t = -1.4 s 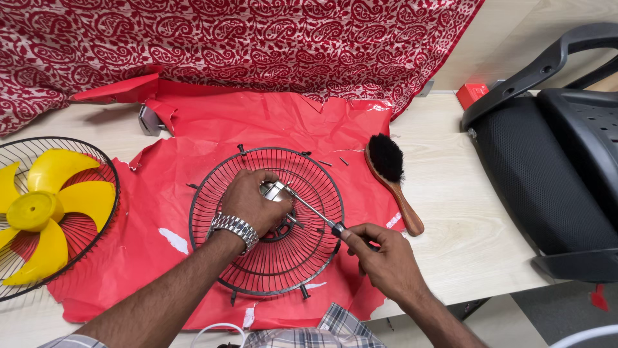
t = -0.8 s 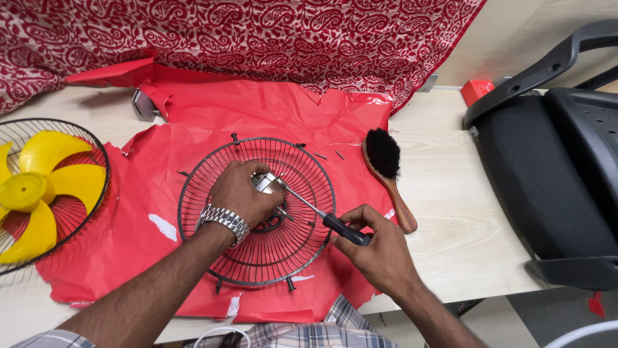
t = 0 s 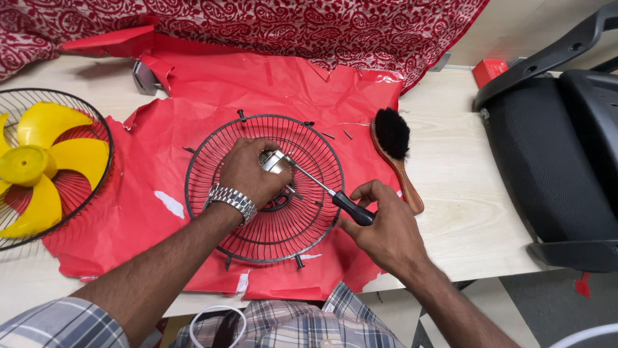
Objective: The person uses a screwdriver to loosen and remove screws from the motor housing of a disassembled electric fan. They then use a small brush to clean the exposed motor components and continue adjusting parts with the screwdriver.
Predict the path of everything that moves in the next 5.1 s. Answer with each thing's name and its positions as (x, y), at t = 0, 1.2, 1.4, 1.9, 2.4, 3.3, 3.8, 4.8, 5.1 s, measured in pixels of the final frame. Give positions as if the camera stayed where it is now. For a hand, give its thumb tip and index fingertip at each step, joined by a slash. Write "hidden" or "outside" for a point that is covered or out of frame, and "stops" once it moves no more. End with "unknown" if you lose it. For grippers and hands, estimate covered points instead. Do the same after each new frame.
black-handled screwdriver: (339, 198) (340, 195) (339, 195) (339, 195) (339, 196) (339, 198) (341, 195) (365, 150) (366, 154)
silver metal fan motor: (273, 166) (275, 163) (275, 164) (275, 163) (276, 163) (267, 177) stops
left hand: (287, 175)/(275, 152) (290, 173)/(275, 147) (290, 172)/(275, 147) (290, 172)/(276, 146) (290, 172)/(278, 148) (270, 147)/(268, 152) (273, 145)/(272, 150) (274, 153)/(272, 155) (273, 150)/(268, 154)
right hand: (337, 218)/(354, 196) (338, 214)/(357, 196) (341, 207)/(350, 201) (347, 200)/(348, 206) (339, 212)/(350, 200) (343, 217)/(355, 201) (346, 216)/(354, 205) (357, 151)/(367, 140) (285, 167)/(292, 153)

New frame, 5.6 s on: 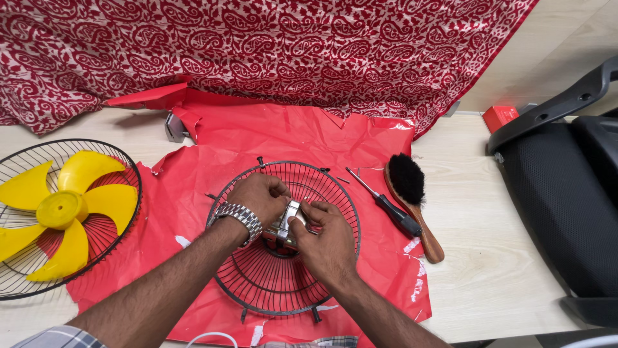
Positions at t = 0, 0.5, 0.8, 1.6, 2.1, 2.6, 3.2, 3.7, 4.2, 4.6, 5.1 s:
black-handled screwdriver: (382, 201) (382, 201) (382, 201) (382, 201) (382, 201) (382, 201) (382, 201) (376, 195) (373, 206) (364, 240) (358, 236)
left hand: (285, 200)/(284, 197) (274, 204)/(283, 201) (277, 207)/(283, 201) (276, 204)/(283, 199) (275, 206)/(282, 200) (270, 211)/(283, 195) (271, 212)/(284, 185) (283, 201)/(286, 199) stops
right hand: (293, 222)/(304, 206) (288, 226)/(304, 205) (287, 227)/(304, 205) (293, 219)/(302, 206) (294, 217)/(301, 206) (294, 217)/(300, 207) (293, 217)/(301, 205) (360, 206)/(371, 186) (385, 224)/(384, 213) (367, 253)/(376, 245) (362, 253)/(371, 243)

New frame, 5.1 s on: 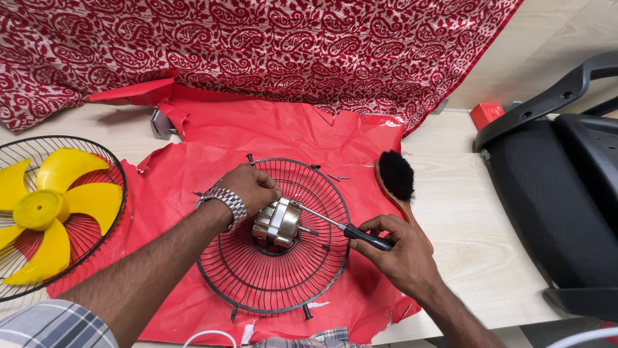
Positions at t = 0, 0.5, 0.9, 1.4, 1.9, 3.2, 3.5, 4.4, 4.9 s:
black-handled screwdriver: (350, 230) (347, 231) (349, 231) (348, 230) (346, 228) (350, 198) (352, 196) (349, 191) (348, 192)
right hand: (354, 247)/(363, 237) (355, 242)/(355, 236) (354, 231)/(355, 242) (347, 246)/(354, 236) (348, 241)/(352, 235) (391, 189)/(399, 187) (393, 187)/(402, 182) (394, 181)/(404, 184) (399, 180)/(402, 183)

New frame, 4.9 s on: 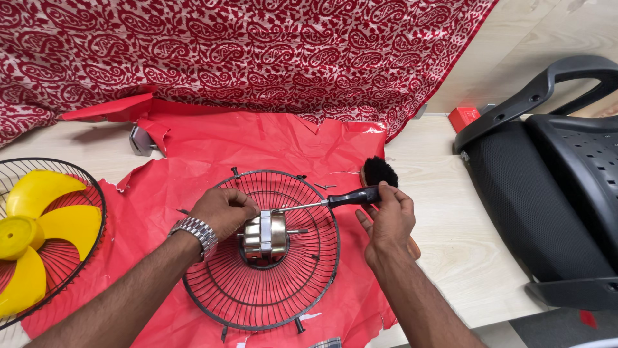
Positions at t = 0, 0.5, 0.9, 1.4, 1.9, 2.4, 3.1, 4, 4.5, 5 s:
black-handled screwdriver: (333, 201) (332, 200) (331, 200) (332, 199) (331, 198) (330, 196) (330, 196) (324, 196) stops
left hand: (254, 210)/(253, 212) (255, 208)/(253, 212) (254, 208)/(253, 212) (255, 209)/(252, 214) (252, 195)/(253, 213) (255, 231)/(252, 213) (259, 258)/(261, 216) (245, 210)/(244, 212) stops
right hand: (382, 188)/(385, 189) (381, 188)/(384, 187) (382, 184)/(387, 191) (376, 182)/(387, 188) (377, 181)/(386, 186) (377, 179)/(386, 181) (370, 173)/(384, 182) (368, 182)/(376, 179) (357, 184)/(374, 181) (363, 174)/(372, 183)

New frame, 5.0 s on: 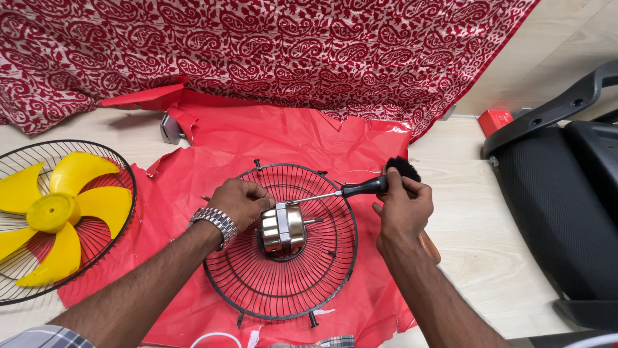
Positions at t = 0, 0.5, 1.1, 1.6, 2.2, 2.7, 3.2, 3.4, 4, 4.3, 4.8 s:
black-handled screwdriver: (348, 190) (348, 189) (348, 190) (348, 187) (347, 187) (346, 189) (328, 173) (322, 171) (335, 181) (339, 185) (362, 199)
silver metal fan motor: (283, 227) (284, 226) (283, 227) (285, 226) (283, 225) (284, 224) (283, 210) (305, 208) (288, 230) (293, 231) (287, 236)
left hand: (271, 201)/(267, 203) (271, 203)/(269, 204) (272, 201)/(267, 205) (271, 202)/(268, 204) (270, 201)/(269, 205) (279, 200)/(267, 206) (307, 224)/(264, 201) (312, 208)/(290, 199) (290, 227)/(278, 208) (311, 258)/(278, 215) (259, 258)/(301, 200)
right hand: (391, 174)/(399, 183) (390, 176)/(401, 176) (395, 166)/(405, 173) (387, 165)/(405, 173) (393, 169)/(402, 173) (390, 159)/(392, 160) (357, 151)/(369, 129) (342, 155)/(352, 132) (354, 162)/(369, 138) (360, 167)/(376, 144) (379, 181)/(418, 159)

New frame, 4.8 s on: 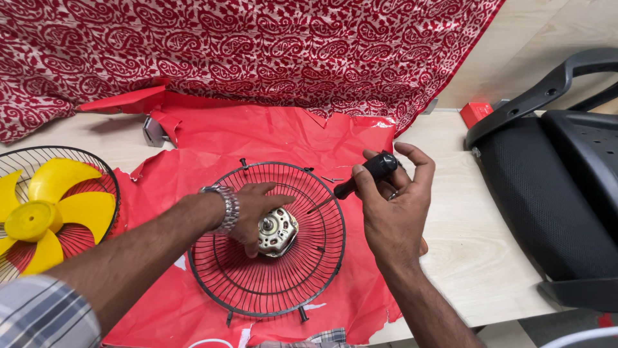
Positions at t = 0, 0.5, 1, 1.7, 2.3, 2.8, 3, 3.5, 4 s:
black-handled screwdriver: (344, 190) (330, 193) (317, 210) (299, 212) (305, 212) stops
silver metal fan motor: (274, 232) (272, 219) stops
left hand: (247, 256)/(287, 197) (290, 249)/(251, 195) (255, 238)/(237, 215) (261, 238)/(264, 240) stops
right hand: (359, 171)/(395, 148) (348, 177)/(371, 144) (334, 193)/(355, 156) (308, 200)/(326, 159) (315, 199)/(332, 160) (317, 201)/(337, 162) (322, 200)/(341, 161) (314, 203)/(333, 168) (317, 204)/(338, 168)

